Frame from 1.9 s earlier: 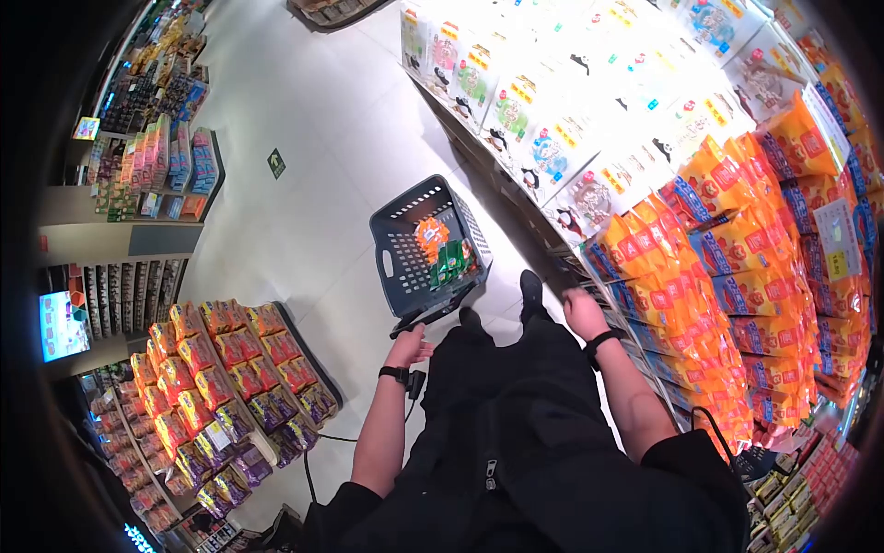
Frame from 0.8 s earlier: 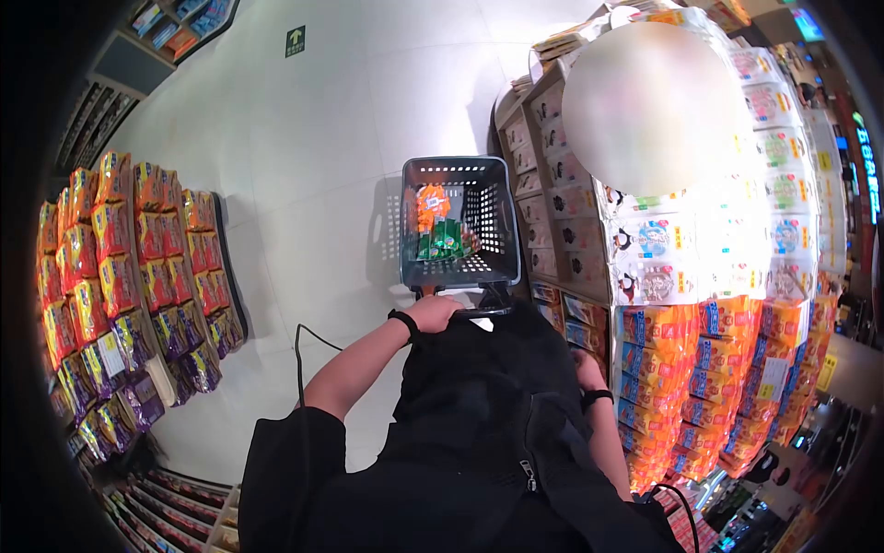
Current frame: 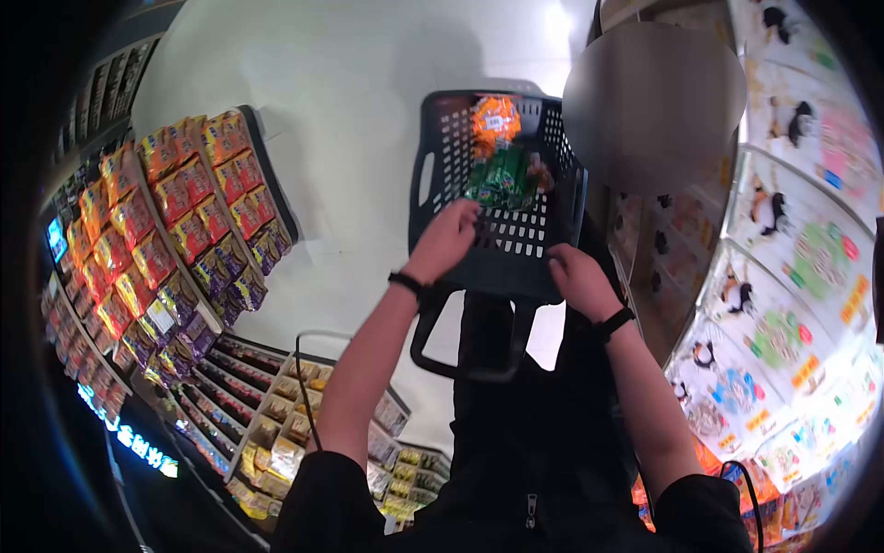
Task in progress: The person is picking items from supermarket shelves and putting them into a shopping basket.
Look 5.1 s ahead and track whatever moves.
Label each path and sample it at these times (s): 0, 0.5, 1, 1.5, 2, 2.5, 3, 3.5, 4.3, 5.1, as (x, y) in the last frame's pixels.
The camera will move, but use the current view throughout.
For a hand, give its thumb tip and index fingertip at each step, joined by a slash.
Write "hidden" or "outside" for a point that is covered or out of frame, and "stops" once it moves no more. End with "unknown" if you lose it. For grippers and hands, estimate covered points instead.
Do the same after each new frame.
orange mesh bag of snacks with tag: (495, 122) (497, 118) (503, 126) (529, 235) (466, 455) (511, 515) (572, 535) (578, 525) (560, 538) (565, 532)
left hand: (468, 226)/(476, 209) (509, 129)/(505, 116) (505, 148)/(504, 147) (523, 274)/(510, 281) (469, 497)/(470, 490) (498, 549)/(500, 542) outside outside/(587, 545) outside (584, 550)/(585, 546)
right hand: (555, 264)/(555, 256) (558, 235)/(554, 223) (560, 237)/(553, 233) (528, 284)/(556, 232) (480, 470)/(479, 458) (527, 539)/(529, 532) (596, 551)/(597, 546) (604, 537)/(603, 532) (590, 551)/(588, 548) (592, 546)/(584, 542)

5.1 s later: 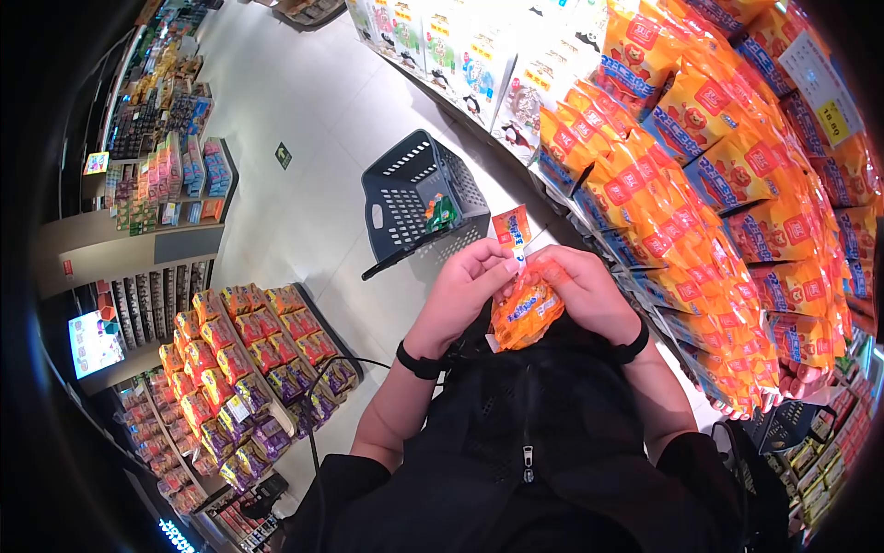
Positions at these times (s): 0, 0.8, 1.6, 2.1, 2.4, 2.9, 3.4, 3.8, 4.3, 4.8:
orange mesh bag of snacks with tag: (525, 310) (524, 318) (499, 365) (572, 468) (615, 523) (671, 534) (745, 512) (777, 488) (816, 471) (852, 418)
left hand: (514, 262)/(518, 261) (504, 260)/(514, 253) (528, 331)/(539, 326) (612, 461)/(618, 452) (642, 522)/(645, 512) (689, 536)/(695, 527) (762, 516)/(765, 508) (791, 487)/(792, 478) (829, 460)/(828, 458) unknown
right hand: (545, 266)/(529, 271) (538, 275)/(524, 281) (543, 339)/(529, 341) (609, 463)/(597, 454) (639, 519)/(632, 514) (688, 530)/(685, 526) (753, 509)/(751, 506) (785, 481)/(783, 478) (825, 459)/(821, 458) (857, 402)/(854, 403)

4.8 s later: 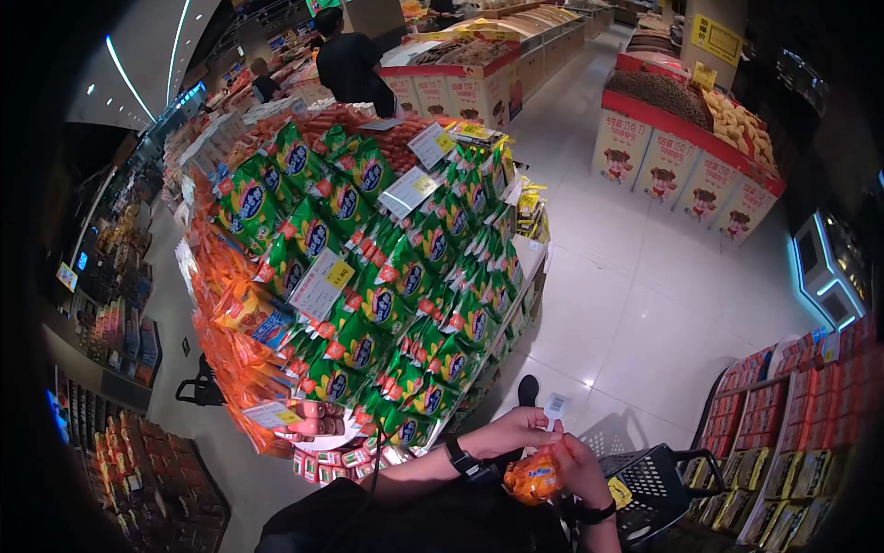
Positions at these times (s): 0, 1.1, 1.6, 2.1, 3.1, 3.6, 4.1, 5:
dark gray wheeled shopping basket: (206, 384) (206, 384) (206, 384) (206, 384) (206, 384) (206, 384) (206, 384) (199, 363)
orange mesh bag of snacks with tag: (533, 477) (552, 343) (470, 493) outside (199, 461) (168, 379) (207, 357) (245, 372)
left hand: (558, 437)/(561, 437) (502, 304)/(495, 300) (409, 522)/(400, 511) outside (177, 474)/(179, 472) (155, 410)/(157, 409) (174, 382)/(174, 386) (177, 380)/(179, 381)
right hand: (556, 445)/(550, 449) (518, 317)/(518, 328) (425, 495)/(434, 500) outside (180, 444)/(182, 448) (154, 365)/(157, 369) (199, 352)/(202, 353) (219, 365)/(223, 367)

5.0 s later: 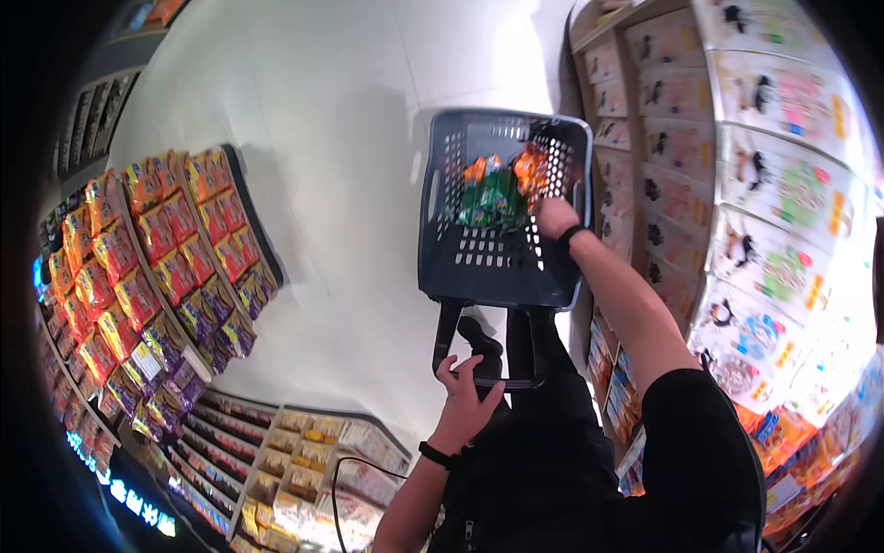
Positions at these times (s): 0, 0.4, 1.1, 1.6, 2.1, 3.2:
dark gray wheeled shopping basket: (504, 210) (513, 244) (537, 298) (587, 354) (561, 337) (503, 287)
left hand: (500, 387)/(479, 358) (501, 393)/(486, 376) (499, 385)/(475, 360) (517, 412)/(501, 393) (492, 396)/(483, 372) (497, 385)/(487, 377)
right hand: (536, 211)/(540, 215) (593, 366)/(592, 359) (586, 444)/(584, 438) (613, 445)/(612, 440) (615, 461)/(610, 453) (571, 424)/(577, 414)

